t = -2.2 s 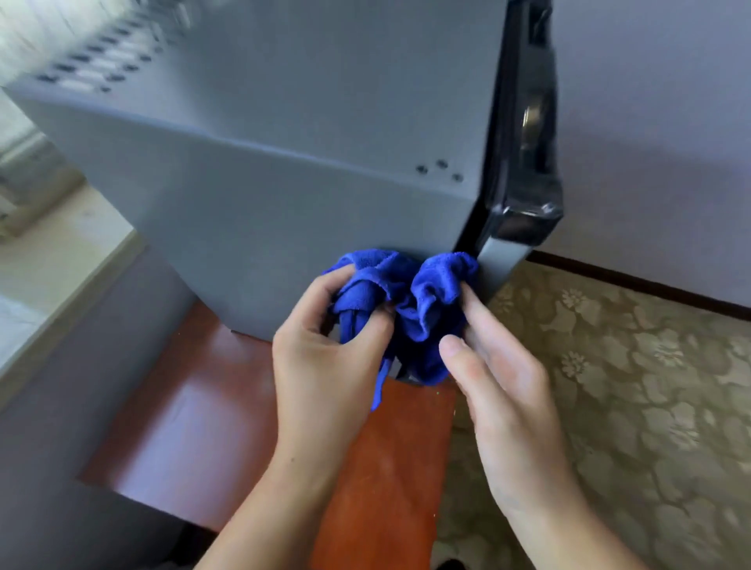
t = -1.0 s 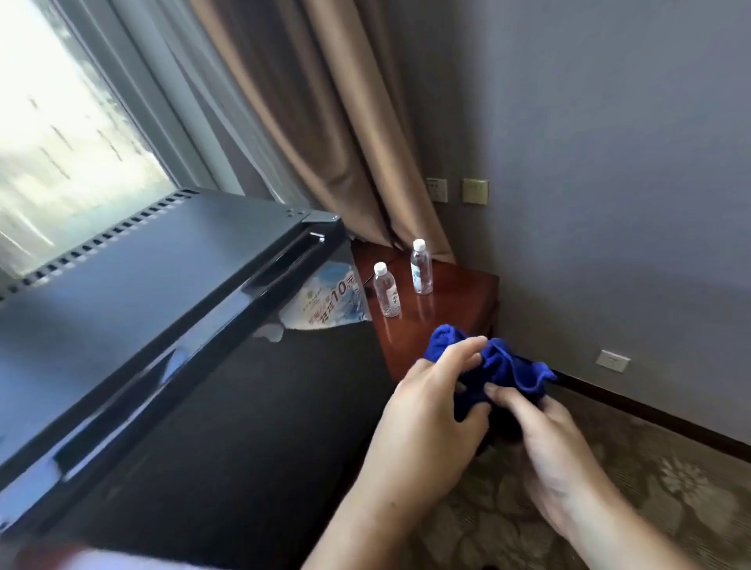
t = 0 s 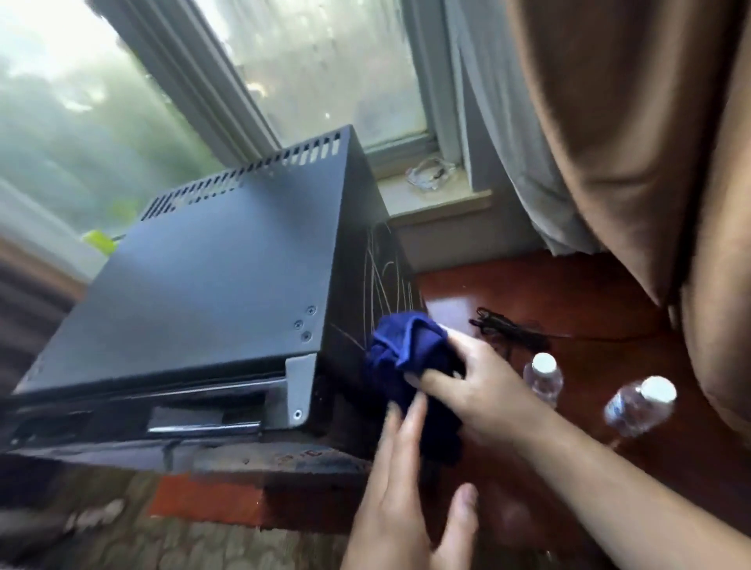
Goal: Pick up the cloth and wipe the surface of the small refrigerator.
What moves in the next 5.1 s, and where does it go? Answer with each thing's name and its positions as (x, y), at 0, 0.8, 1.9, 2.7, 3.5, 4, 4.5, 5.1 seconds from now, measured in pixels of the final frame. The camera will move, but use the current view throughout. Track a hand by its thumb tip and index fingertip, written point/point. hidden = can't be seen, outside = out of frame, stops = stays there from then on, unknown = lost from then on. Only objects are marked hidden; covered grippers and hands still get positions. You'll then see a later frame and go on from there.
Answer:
blue cloth: (411, 358) (447, 408) (430, 289) (443, 308) (408, 297) (393, 404) (376, 352) (389, 197)
left hand: (483, 494)/(430, 377) (459, 449)/(448, 401) (431, 281)/(434, 271) (441, 310)/(443, 296) (398, 306)/(426, 280) (403, 412)/(443, 368) (363, 346)/(409, 320) (380, 179)/(398, 162)
right hand: (403, 368)/(396, 335) (425, 425)/(423, 429) (472, 417)/(466, 391) (478, 427)/(471, 415) (408, 318)/(425, 254) (389, 392)/(403, 347) (374, 356)/(390, 308) (379, 192)/(389, 166)

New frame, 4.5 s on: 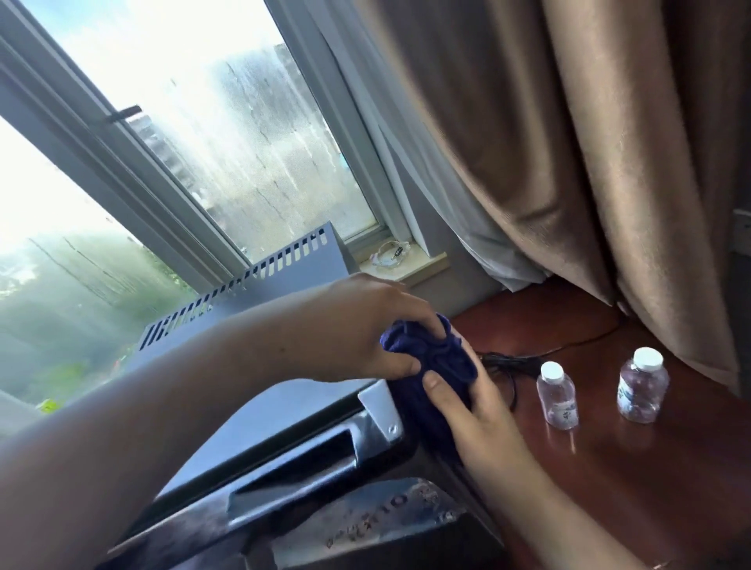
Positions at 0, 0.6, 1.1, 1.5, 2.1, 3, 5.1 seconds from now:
blue cloth: (427, 370) (376, 266) (407, 307) (415, 316) (430, 335) (470, 448) (426, 359)
left hand: (421, 358)/(449, 328) (367, 253)/(375, 239) (396, 297)/(385, 290) unknown
right hand: (422, 382)/(423, 334) (367, 264)/(367, 245) (392, 319)/(390, 289) unknown

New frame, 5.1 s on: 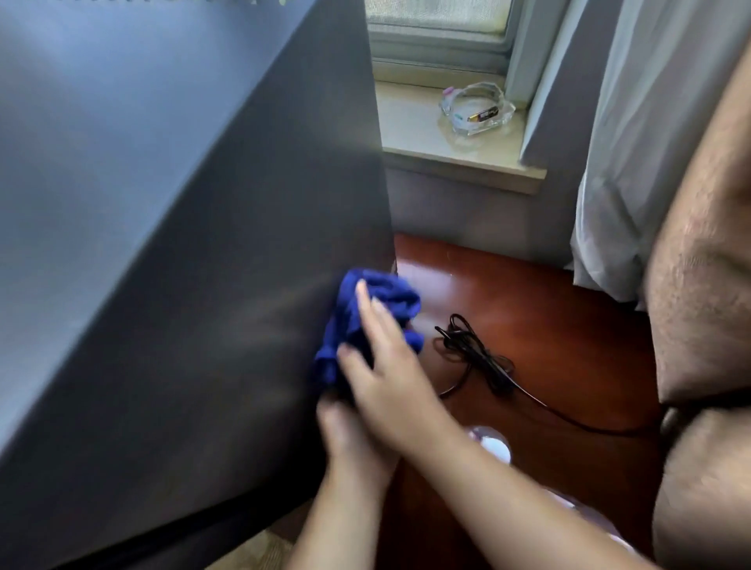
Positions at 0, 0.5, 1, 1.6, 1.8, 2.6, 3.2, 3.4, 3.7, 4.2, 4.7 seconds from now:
blue cloth: (361, 323) (350, 168) (389, 304) (355, 391) (335, 429) (254, 538) (43, 471) (138, 432) (191, 444) (163, 453) (81, 400)
right hand: (342, 355)/(354, 294) (374, 139)/(369, 93) (391, 289)/(394, 263) (333, 434)/(354, 360) (324, 491)/(337, 400) outside unknown

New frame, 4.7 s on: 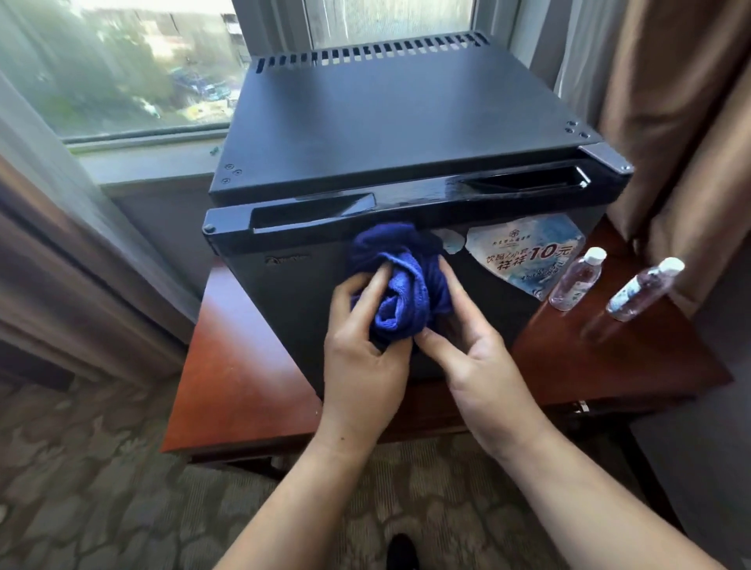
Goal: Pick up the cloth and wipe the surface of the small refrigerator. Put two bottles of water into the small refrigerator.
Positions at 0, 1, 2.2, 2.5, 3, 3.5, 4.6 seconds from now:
blue cloth: (401, 282) (577, 338) stops
clear water bottle with white cap: (576, 280) (576, 280) (694, 263) (639, 342) (271, 348) (206, 330) (301, 427)
clear water bottle with white cap: (642, 290) (642, 290) outside (747, 305) (371, 386) (293, 419) (331, 480)
black mini fridge door: (417, 276) (417, 276) (417, 276) (417, 276) (417, 276) (401, 296) (617, 397)
left hand: (396, 331)/(385, 270) (622, 287)/(580, 268) outside/(743, 204) (719, 262)/(703, 246) (281, 263)/(286, 235) (239, 255)/(244, 254) (310, 391)/(312, 368)
right hand: (411, 333)/(430, 266) (711, 315)/(706, 292) outside (736, 246)/(739, 196) (320, 317)/(331, 270) (245, 314)/(263, 288) (310, 406)/(338, 387)

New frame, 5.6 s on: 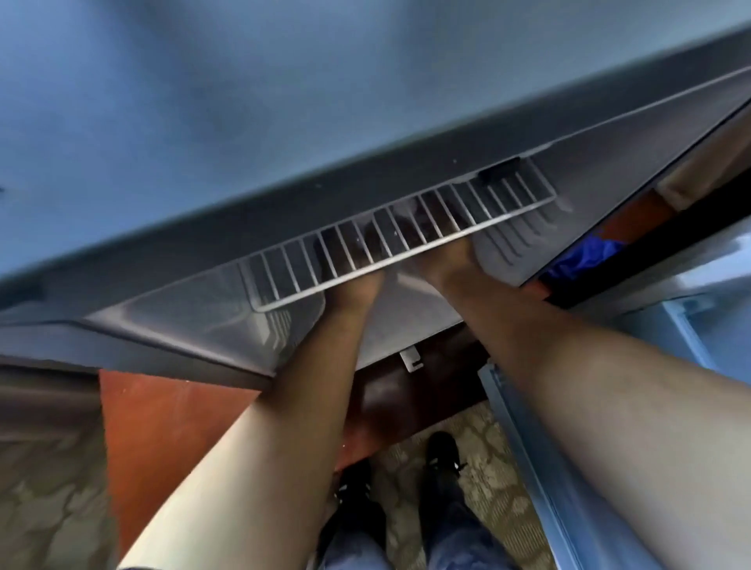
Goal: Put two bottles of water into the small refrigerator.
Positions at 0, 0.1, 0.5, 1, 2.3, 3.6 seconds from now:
clear water bottle with white cap: (358, 235) (356, 235) (351, 227) (370, 216) hidden hidden
clear water bottle with white cap: (413, 221) (410, 220) (403, 207) (406, 205) hidden hidden
black mini fridge door: (657, 341) (657, 341) (657, 341) (657, 341) outside hidden
left hand: (377, 232)/(361, 240) (372, 233)/(351, 233) (369, 233)/(346, 228) (377, 290)/(347, 275) unknown
right hand: (410, 210)/(395, 220) (394, 217)/(390, 227) (387, 233)/(400, 212) (424, 270)/(450, 225) unknown

